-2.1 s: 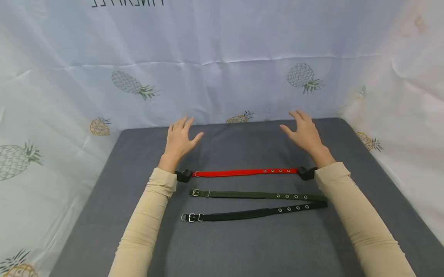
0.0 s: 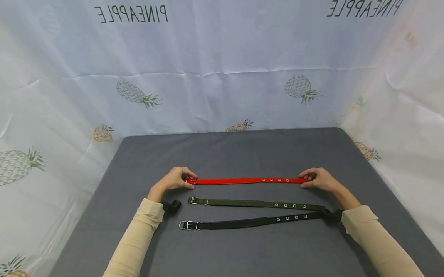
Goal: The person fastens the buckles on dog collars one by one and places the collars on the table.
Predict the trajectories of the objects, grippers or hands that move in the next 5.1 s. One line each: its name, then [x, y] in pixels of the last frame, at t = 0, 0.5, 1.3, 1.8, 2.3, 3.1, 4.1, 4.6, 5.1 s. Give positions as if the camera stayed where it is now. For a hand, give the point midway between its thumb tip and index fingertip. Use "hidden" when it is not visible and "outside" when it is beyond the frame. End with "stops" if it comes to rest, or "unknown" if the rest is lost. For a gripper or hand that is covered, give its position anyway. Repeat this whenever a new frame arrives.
red dog collar: [246, 181] [245, 180] [245, 174] [245, 164] [248, 160] [246, 167] [243, 173] [242, 179] [239, 185]
left hand: [194, 185] [193, 183] [190, 174] [190, 168] [191, 161] [193, 159] [209, 155] [219, 158] [224, 154]
right hand: [302, 184] [301, 183] [302, 174] [304, 167] [307, 155] [299, 143] [270, 149] [258, 153] [248, 154]

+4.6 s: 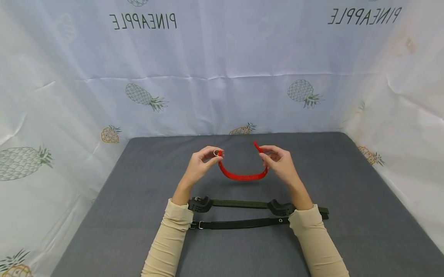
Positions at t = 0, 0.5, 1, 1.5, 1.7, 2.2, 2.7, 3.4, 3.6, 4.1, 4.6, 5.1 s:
red dog collar: [245, 178] [242, 183] [242, 183] [243, 180] [243, 179] [244, 184] [244, 187] [248, 181] [250, 186] [249, 187] [242, 187] [238, 183]
left hand: [222, 157] [227, 153] [234, 158] [235, 161] [236, 162] [238, 167] [240, 169] [246, 172] [247, 171] [247, 173] [239, 163] [233, 161]
right hand: [260, 153] [251, 154] [248, 159] [247, 163] [247, 164] [247, 167] [246, 169] [252, 171] [254, 171] [249, 172] [244, 165] [240, 163]

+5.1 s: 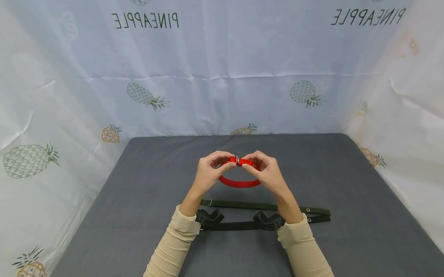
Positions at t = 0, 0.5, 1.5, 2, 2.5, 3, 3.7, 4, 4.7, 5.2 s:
left hand: [235, 162] [235, 163] [236, 165] [235, 161] [230, 158] [228, 155] [222, 151] [222, 151] [231, 155] [238, 161]

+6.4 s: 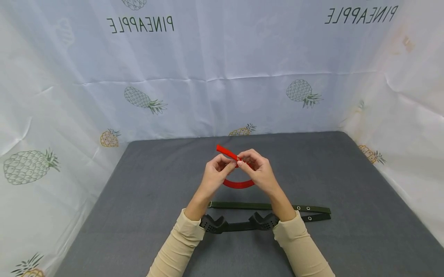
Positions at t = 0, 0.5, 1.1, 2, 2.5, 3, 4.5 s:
red dog collar: [239, 185] [239, 187] [241, 179] [237, 177] [236, 171] [236, 171] [235, 179]
right hand: [237, 161] [239, 161] [248, 157] [246, 162] [244, 166] [243, 167] [241, 169]

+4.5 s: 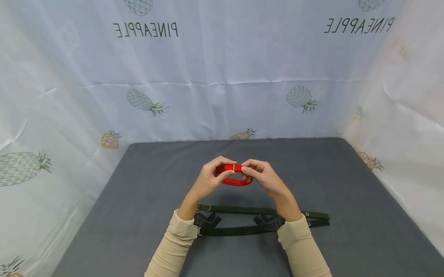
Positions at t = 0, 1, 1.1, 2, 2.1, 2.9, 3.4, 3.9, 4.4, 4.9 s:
red dog collar: [236, 182] [239, 185] [240, 185] [252, 168] [253, 166] [268, 155] [275, 155] stops
left hand: [235, 171] [236, 169] [236, 169] [216, 171] [214, 172] [203, 181] [201, 186] stops
right hand: [241, 172] [253, 175] [253, 175] [263, 172] [265, 170] [277, 166] [281, 166] [281, 168] [281, 172] [281, 173]

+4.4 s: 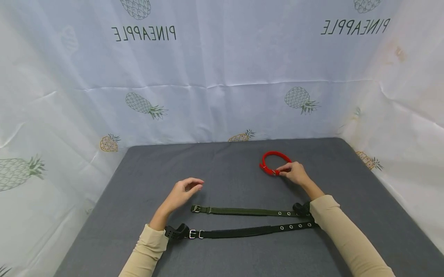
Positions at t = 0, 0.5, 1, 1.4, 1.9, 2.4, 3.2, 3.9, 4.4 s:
olive green dog collar: [259, 212] [259, 212] [259, 212] [259, 212] [259, 212] [259, 211] [256, 201] [254, 176] [254, 169]
left hand: [201, 187] [201, 187] [198, 187] [195, 192] [197, 205] [200, 212] [195, 201] [196, 184] [204, 171]
right hand: [280, 173] [281, 173] [290, 175] [301, 190] [311, 211] [313, 217] [307, 203] [307, 179] [303, 162]

